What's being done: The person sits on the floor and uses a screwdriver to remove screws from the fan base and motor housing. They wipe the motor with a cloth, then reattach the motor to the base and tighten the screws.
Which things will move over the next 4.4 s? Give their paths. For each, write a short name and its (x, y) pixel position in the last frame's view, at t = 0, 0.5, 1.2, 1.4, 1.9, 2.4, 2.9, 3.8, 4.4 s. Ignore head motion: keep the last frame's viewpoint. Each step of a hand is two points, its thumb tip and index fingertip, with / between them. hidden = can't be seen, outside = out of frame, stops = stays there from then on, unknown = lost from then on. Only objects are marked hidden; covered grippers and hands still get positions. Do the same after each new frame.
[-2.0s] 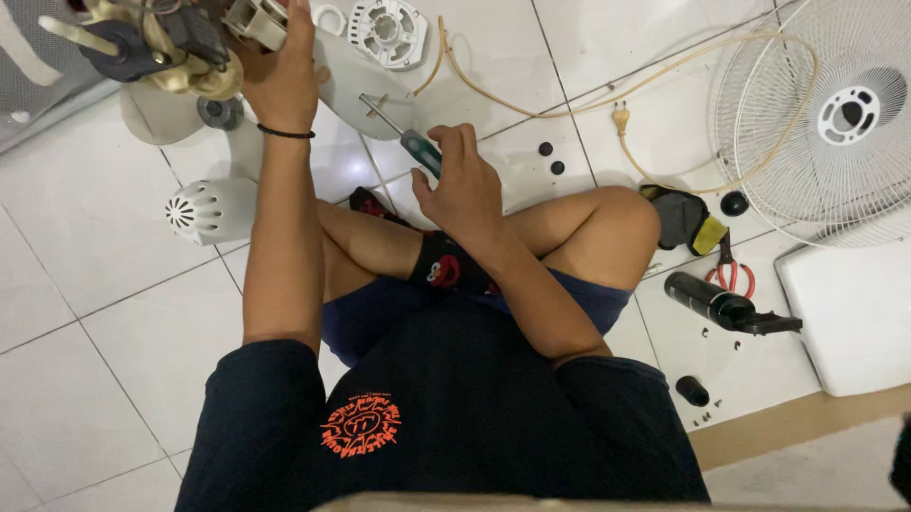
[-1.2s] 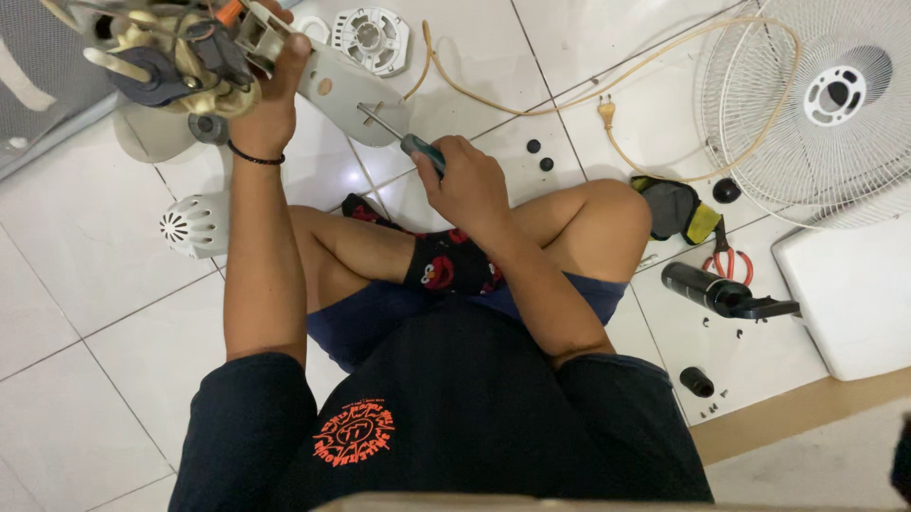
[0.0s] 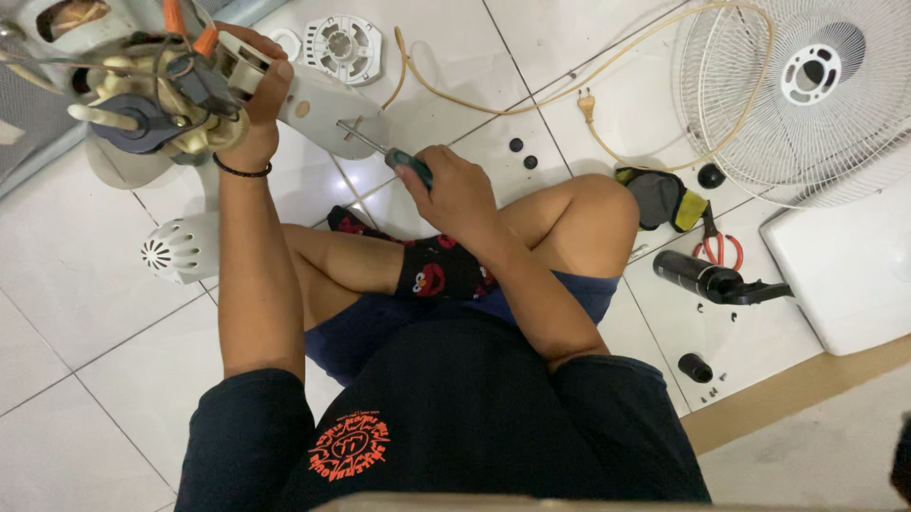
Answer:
right hand: (399, 170)/(418, 164) (404, 165)/(416, 164) (402, 185)/(427, 162) (398, 176)/(423, 178) (399, 175)/(419, 167) (398, 194)/(422, 147) (405, 180)/(423, 152) (400, 175)/(421, 153) (401, 170)/(420, 153)

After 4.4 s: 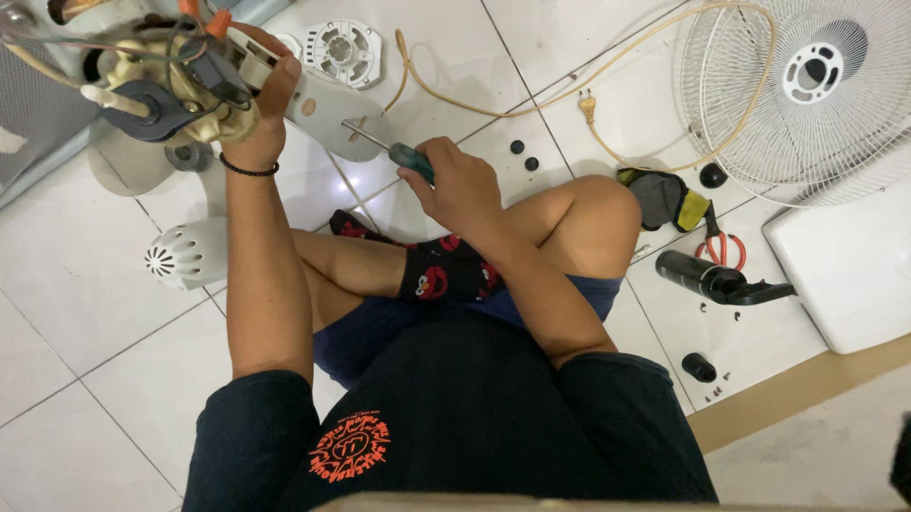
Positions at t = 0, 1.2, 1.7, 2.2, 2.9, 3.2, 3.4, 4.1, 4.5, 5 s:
white fan body with motor and cord: (265, 74) (262, 70) (266, 68) (281, 82) (301, 86) (306, 84) (304, 78) (266, 85) (257, 80) (251, 82)
left hand: (290, 65)/(273, 49) (294, 62)/(284, 56) (297, 56)/(288, 53) (304, 71)/(296, 55) (320, 75)/(291, 55) (320, 74)/(294, 55) (317, 72)/(292, 55) (299, 67)/(282, 44) (291, 70)/(251, 43) (285, 73)/(260, 55)
right hand: (401, 171)/(421, 154) (398, 165)/(419, 162) (401, 166)/(424, 155) (398, 171)/(425, 149) (404, 169)/(423, 153) (398, 172)/(415, 148) (400, 167)/(415, 155) (397, 174)/(394, 137) (415, 176)/(397, 150) (412, 176)/(393, 152)

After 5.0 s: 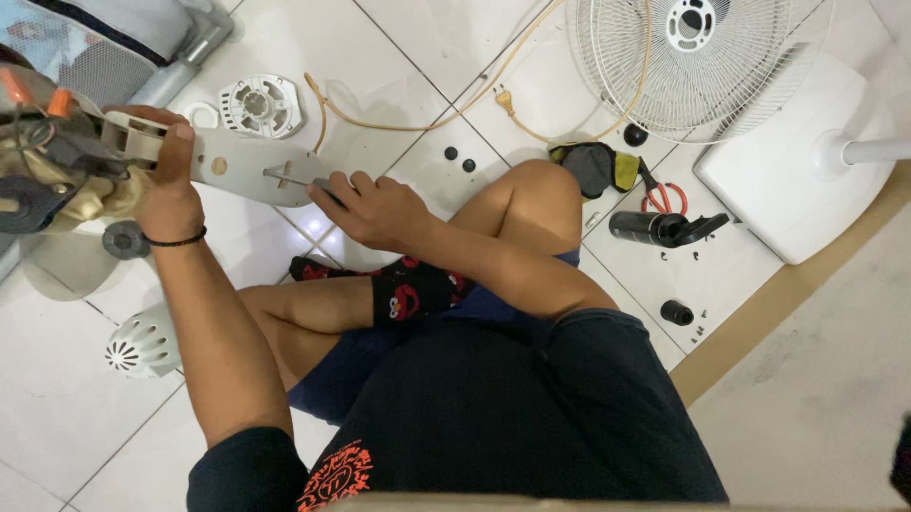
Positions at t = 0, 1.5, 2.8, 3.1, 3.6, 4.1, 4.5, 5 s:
green-handled screwdriver: (317, 186) (406, 123) (419, 143) (441, 175) (440, 208) (418, 211) (418, 209) (406, 227)
white fan body with motor and cord: (154, 145) (129, 221) (194, 218) (219, 209) (247, 201) (265, 204) (272, 194) (275, 187)
left hand: (186, 130)/(157, 119) (161, 198)/(131, 196) (150, 203)/(94, 198) (182, 198)/(151, 193) (204, 192)/(216, 191) (224, 190)/(237, 183) (233, 185)/(244, 184) (297, 211)/(313, 204)
right hand: (338, 201)/(312, 182) (414, 138)/(414, 119) (430, 160)/(428, 135) (450, 194)/(448, 167) (445, 226)/(445, 200) (428, 230)/(426, 202) (429, 228)/(426, 199) (417, 241)/(412, 218)

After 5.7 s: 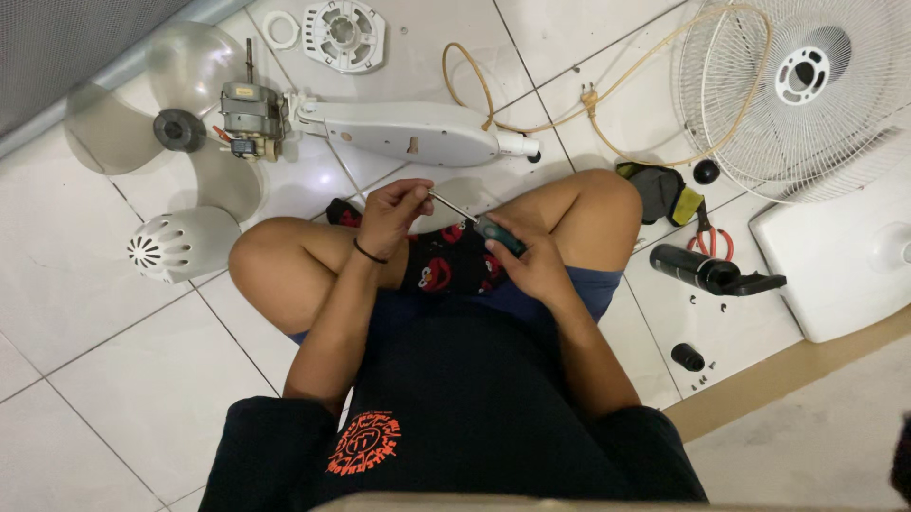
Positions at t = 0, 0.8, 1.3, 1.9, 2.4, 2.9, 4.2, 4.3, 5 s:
green-handled screwdriver: (481, 226) (486, 222) (487, 222) (485, 223) (480, 226) (472, 209) (482, 154) (480, 149) (476, 144)
white fan body with motor and cord: (349, 127) (349, 127) (349, 127) (349, 127) (349, 127) (349, 127) (378, 140) stops
left hand: (421, 191)/(429, 185) (419, 182)/(428, 181) (425, 181)/(433, 181) (429, 180)/(438, 181) (434, 177)/(444, 179) (439, 171)/(447, 170) (412, 169)/(404, 104) stops
right hand: (492, 245)/(490, 215) (494, 238)/(497, 213) (494, 238)/(497, 212) (490, 240)/(490, 213) (486, 238)/(490, 214) (480, 225)/(479, 215) (492, 179)/(502, 156) (488, 173)/(498, 151) (480, 168)/(491, 155)

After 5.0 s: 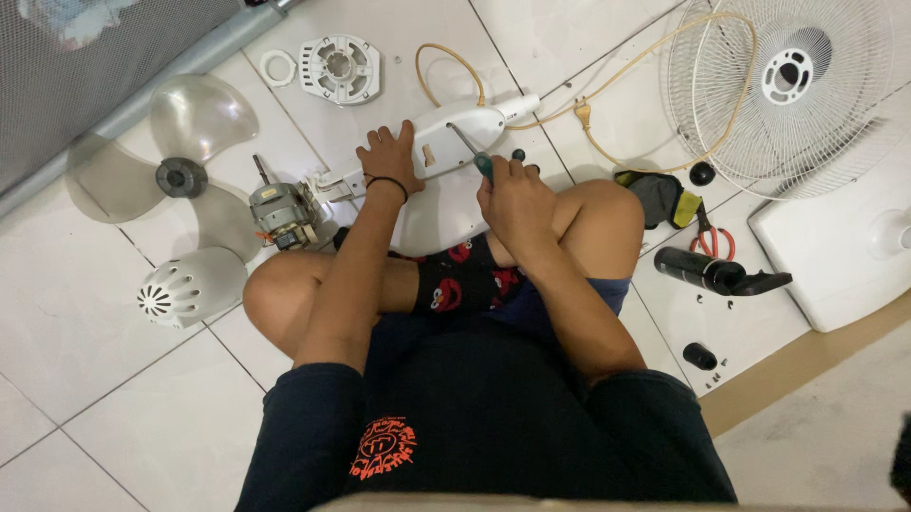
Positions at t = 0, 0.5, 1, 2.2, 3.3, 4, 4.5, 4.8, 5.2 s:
green-handled screwdriver: (480, 159) (479, 162) (469, 153) (469, 150) (469, 164) (466, 168) (461, 165) stops
white fan body with motor and cord: (386, 165) (387, 166) (388, 167) (387, 166) (377, 156) (378, 148) stops
left hand: (419, 190)/(406, 128) (420, 189)/(406, 127) (418, 191)/(406, 129) (418, 191)/(407, 131) (424, 161)/(390, 118) (433, 148)/(404, 98) (432, 139)/(411, 85) stops
right hand: (486, 182)/(496, 168) (487, 184)/(496, 173) (476, 175)/(475, 160) (467, 171)/(487, 167) (469, 185)/(492, 170) (462, 185)/(486, 174) (465, 169)/(476, 175) (458, 176)/(475, 178) (461, 168)/(473, 174)

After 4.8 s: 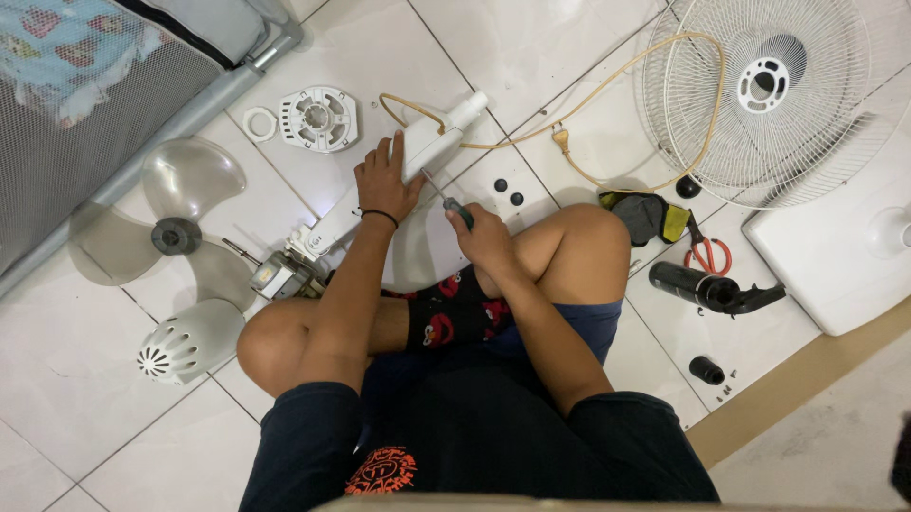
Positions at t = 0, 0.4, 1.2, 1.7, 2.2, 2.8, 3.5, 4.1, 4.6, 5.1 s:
right hand: (448, 215)/(464, 215) (450, 207)/(462, 211) (451, 201)/(465, 212) (444, 207)/(465, 210) (443, 209)/(464, 206) (448, 200)/(462, 208) (447, 204)/(467, 203) (449, 196)/(460, 208) (444, 203)/(463, 203) (443, 204)/(464, 196)

